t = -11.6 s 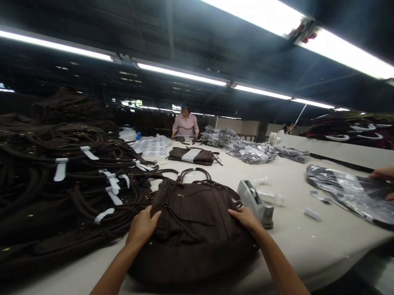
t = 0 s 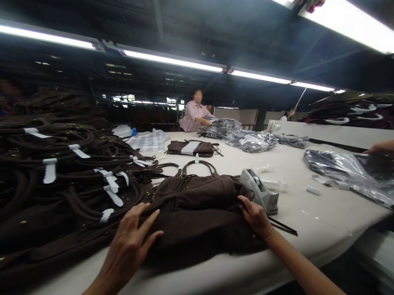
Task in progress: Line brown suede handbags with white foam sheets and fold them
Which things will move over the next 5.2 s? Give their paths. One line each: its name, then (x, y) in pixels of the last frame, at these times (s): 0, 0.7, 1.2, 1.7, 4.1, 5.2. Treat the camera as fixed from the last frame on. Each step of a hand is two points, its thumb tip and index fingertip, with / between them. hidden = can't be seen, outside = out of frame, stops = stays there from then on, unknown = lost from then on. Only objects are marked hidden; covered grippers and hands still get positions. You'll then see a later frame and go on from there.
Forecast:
brown suede handbag: (197, 217) (193, 220) (197, 222) (196, 237) (187, 231) (193, 210)
left hand: (157, 228)/(157, 208) (177, 244)/(172, 218) (163, 239)/(152, 220) (140, 239)/(135, 236) (129, 244)/(116, 234) (151, 233)/(164, 228)
right hand: (240, 206)/(236, 198) (242, 193)/(241, 186) (248, 211)/(250, 208) (260, 232)/(261, 220) (224, 217)/(213, 217) (234, 219)/(232, 205)

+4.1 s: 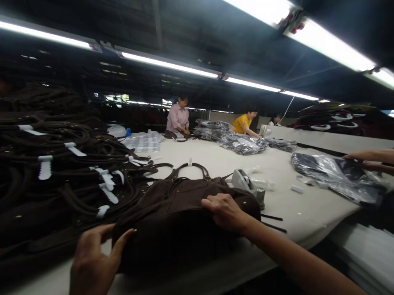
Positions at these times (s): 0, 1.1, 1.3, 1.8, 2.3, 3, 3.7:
brown suede handbag: (182, 223) (187, 206) (187, 207) (188, 207) (184, 210) (180, 217) (181, 215)
left hand: (128, 235)/(115, 225) (148, 226)/(160, 222) (150, 226)/(167, 215) (149, 230)/(161, 223) (131, 238)/(137, 239) (136, 284)/(145, 268) (172, 264)/(189, 241)
right hand: (215, 210)/(206, 210) (225, 214)/(223, 202) (234, 213)/(222, 207) (216, 233)/(211, 209) (231, 220)/(216, 216) (224, 221)/(220, 221) (212, 221)/(204, 208)

